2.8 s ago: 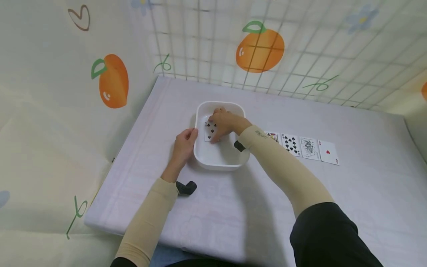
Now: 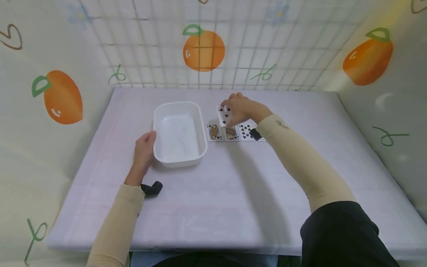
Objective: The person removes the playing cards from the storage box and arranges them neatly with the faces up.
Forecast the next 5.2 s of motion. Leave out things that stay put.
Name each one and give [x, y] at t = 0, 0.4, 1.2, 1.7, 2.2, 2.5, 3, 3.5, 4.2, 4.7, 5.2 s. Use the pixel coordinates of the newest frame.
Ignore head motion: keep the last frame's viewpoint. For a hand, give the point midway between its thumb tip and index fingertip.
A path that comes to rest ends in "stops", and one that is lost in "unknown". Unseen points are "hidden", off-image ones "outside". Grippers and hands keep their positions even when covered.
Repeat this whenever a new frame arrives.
five of spades playing card: [225, 115] [231, 116] [247, 119] [259, 120] [269, 125] [275, 126] [284, 127] [290, 128] [295, 131] stops
right hand: [237, 117] [244, 118] [259, 121] [270, 123] [280, 127] [286, 128] [293, 129] [299, 131] [304, 132] stops

